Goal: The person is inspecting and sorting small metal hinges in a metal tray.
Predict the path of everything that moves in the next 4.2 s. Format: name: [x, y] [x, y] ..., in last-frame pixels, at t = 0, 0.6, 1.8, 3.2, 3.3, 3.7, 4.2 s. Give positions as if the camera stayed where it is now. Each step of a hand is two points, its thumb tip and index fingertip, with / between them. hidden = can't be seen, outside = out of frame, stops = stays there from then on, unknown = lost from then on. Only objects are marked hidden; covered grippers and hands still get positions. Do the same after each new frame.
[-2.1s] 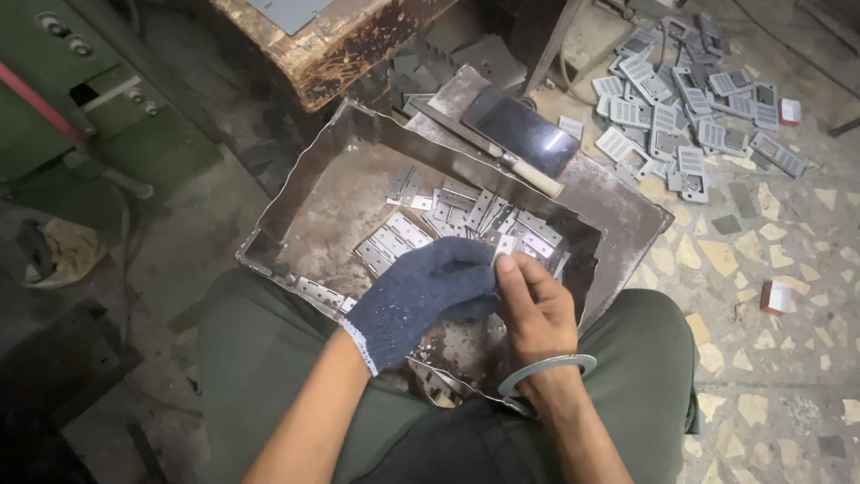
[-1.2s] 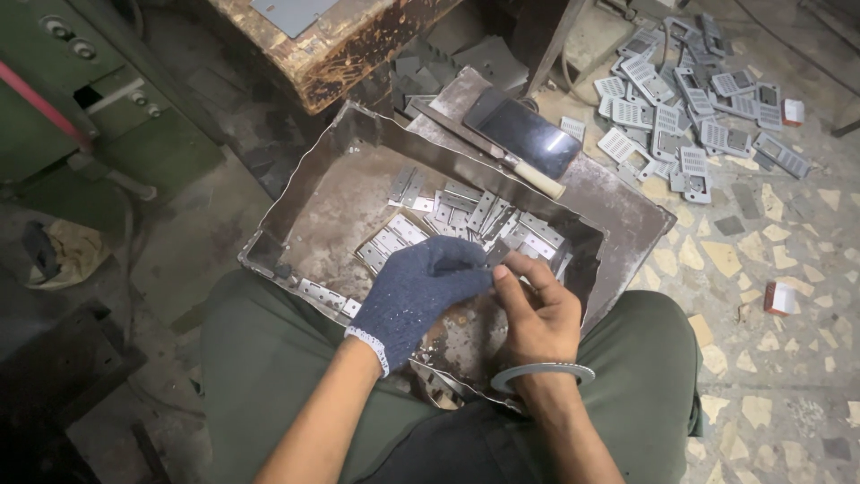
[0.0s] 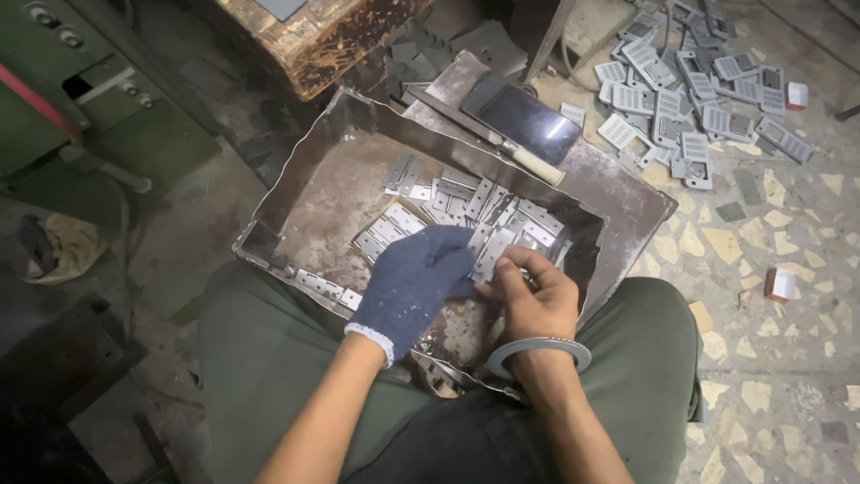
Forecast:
small metal hinge: [490, 254] [515, 230] hidden hidden hidden hidden hidden
left hand: [467, 255]/[471, 243] [406, 238]/[426, 218] [383, 259]/[401, 244] [397, 201]/[406, 207] [397, 194]/[407, 193] [409, 232]/[417, 207] [394, 218]/[409, 199]
right hand: [501, 261]/[497, 252] [525, 237]/[521, 232] [478, 215]/[468, 206] [420, 206]/[420, 201] [428, 199]/[431, 197] [453, 201]/[452, 185] [454, 208]/[442, 191]

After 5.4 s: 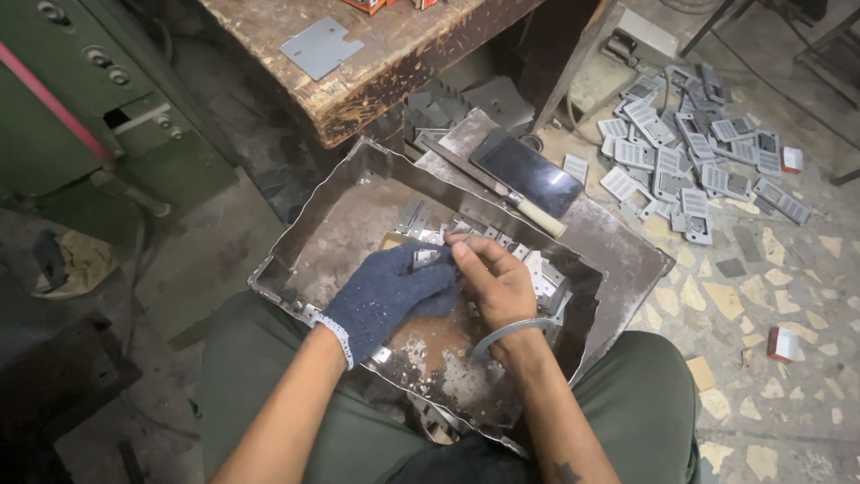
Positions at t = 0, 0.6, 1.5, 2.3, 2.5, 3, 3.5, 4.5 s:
small bunch of metal hinges: [426, 253] [425, 247] [421, 251] [419, 235] [419, 233] [424, 236] [428, 237] hidden
small metal hinge: [445, 242] [480, 249] hidden hidden hidden hidden hidden hidden
small metal hinge: hidden hidden [453, 254] [448, 257] [456, 244] [448, 259] [445, 259] [397, 261]
left hand: [446, 269]/[454, 266] [429, 280]/[431, 262] [431, 255]/[446, 258] [441, 281]/[452, 251] [438, 265]/[454, 247] [434, 261]/[450, 249] [440, 267]/[442, 260] [366, 296]/[369, 277]
right hand: [459, 249]/[450, 241] [484, 248]/[495, 213] [469, 247]/[456, 250] [457, 256]/[452, 253] [455, 256]/[455, 248] [461, 252]/[450, 257] [456, 256]/[449, 254] [402, 268]/[410, 232]

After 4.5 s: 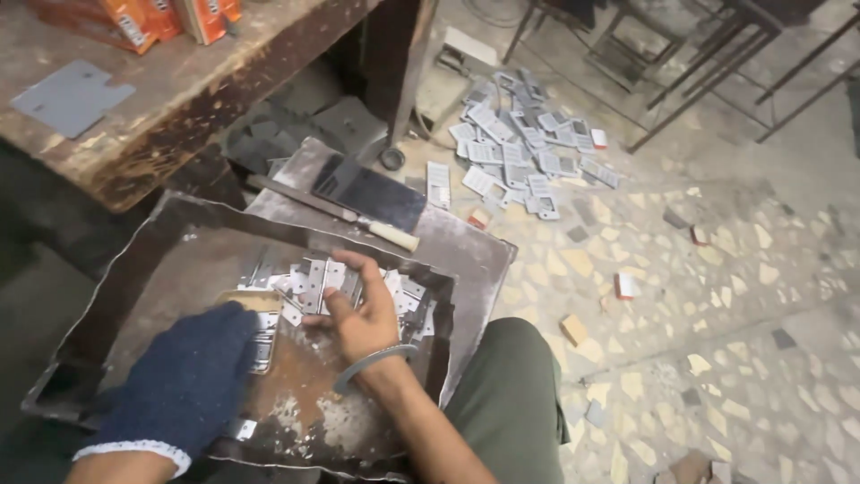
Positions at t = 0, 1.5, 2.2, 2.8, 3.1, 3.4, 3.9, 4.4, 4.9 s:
small brown cardboard box: [255, 309] [286, 325] [310, 322] [288, 305] [349, 283] [665, 284] hidden hidden hidden
stack of metal hinges: [262, 339] hidden [317, 295] [306, 285] [307, 279] [312, 272] [303, 278] [314, 284] [308, 277]
small metal hinge: hidden hidden hidden hidden hidden hidden [339, 286] [357, 264] [384, 267]
left hand: [291, 323]/[295, 304] [316, 337]/[311, 321] [321, 328]/[321, 307] [343, 329]/[358, 278] [319, 275]/[337, 271] [323, 273]/[334, 275] [329, 309]/[340, 287] [344, 294]/[352, 300] [332, 293]/[334, 283]
right hand: [327, 291]/[332, 255] [395, 282]/[385, 265] [377, 290]/[365, 278] [342, 330]/[358, 253] [383, 305]/[415, 235] [629, 272]/[695, 271] [361, 302]/[365, 275] [367, 276]/[365, 267] [397, 262]/[389, 266]

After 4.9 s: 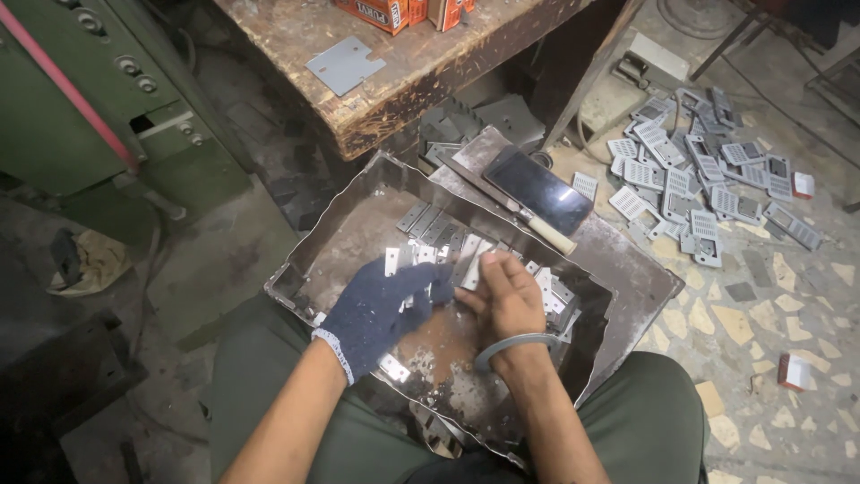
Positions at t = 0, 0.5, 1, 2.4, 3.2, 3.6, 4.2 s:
stack of metal hinges: [411, 261] [408, 265] [417, 273] [419, 262] [426, 270] stops
small metal hinge: hidden [450, 270] [455, 266] [486, 267] hidden hidden hidden
small metal hinge: hidden hidden hidden hidden [450, 266] [452, 269] [459, 282]
left hand: [428, 279]/[429, 270] [433, 288]/[439, 272] [444, 300]/[462, 284] [445, 308]/[451, 289] [446, 289]/[452, 278] stops
right hand: [486, 259]/[477, 261] [467, 270]/[460, 263] [466, 267]/[452, 264] [484, 273]/[492, 240] [458, 275]/[455, 270] [457, 281]/[453, 270] [477, 274]/[465, 271]

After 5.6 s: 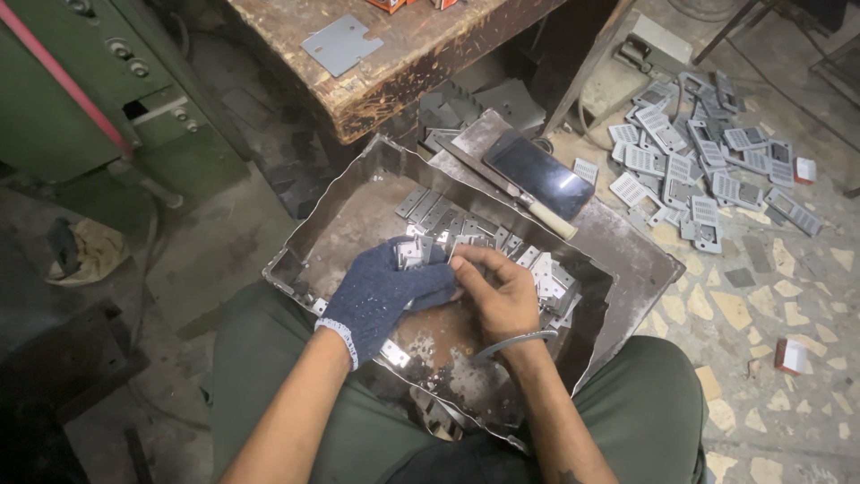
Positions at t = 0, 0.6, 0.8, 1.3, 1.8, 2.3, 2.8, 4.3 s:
small metal hinge: [447, 249] [457, 263] [460, 266] [484, 253] hidden hidden hidden hidden
small metal hinge: hidden hidden hidden hidden [436, 277] [445, 251] [443, 252] [481, 258]
left hand: [445, 269]/[448, 257] [440, 269]/[445, 260] [433, 262]/[438, 259] [421, 273]/[430, 249] [428, 255]/[434, 253] [447, 276]/[450, 255] [448, 272]/[445, 258] [426, 256]/[429, 248]
right hand: [455, 265]/[453, 253] [465, 267]/[459, 258] [474, 253]/[459, 258] [489, 251]/[494, 222] [453, 265]/[445, 250] [456, 265]/[452, 253] [456, 266]/[450, 254] [477, 255]/[482, 226]

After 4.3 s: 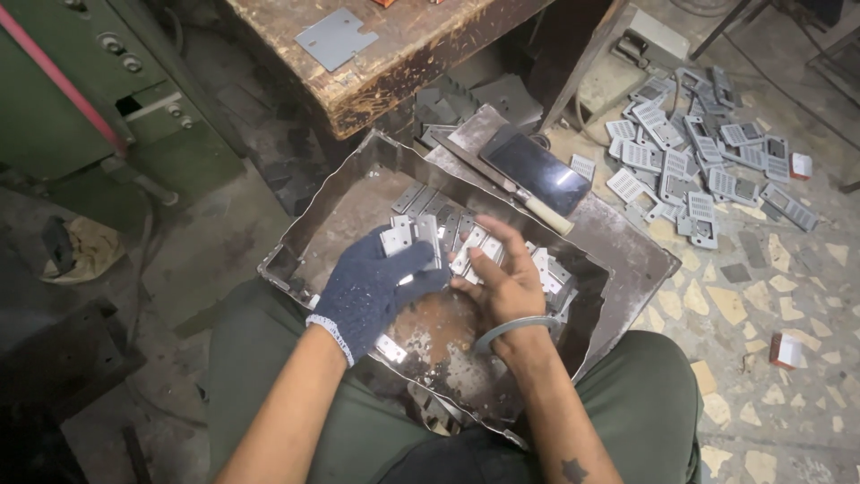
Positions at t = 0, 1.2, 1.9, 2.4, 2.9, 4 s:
stack of metal hinges: [410, 242] [418, 243] [433, 254] [429, 258] [413, 241] [408, 244]
small metal hinge: hidden [446, 264] [447, 270] [450, 275] [436, 257] [442, 246]
left hand: [422, 252]/[426, 244] [433, 253]/[445, 254] [439, 267]/[449, 275] [448, 282]/[443, 284] [432, 269]/[445, 254] [429, 262]/[433, 256]
right hand: [474, 251]/[479, 222] [454, 258]/[454, 249] [445, 263]/[457, 257] [442, 263]/[450, 260] [446, 262]/[451, 252] [445, 277]/[451, 271]

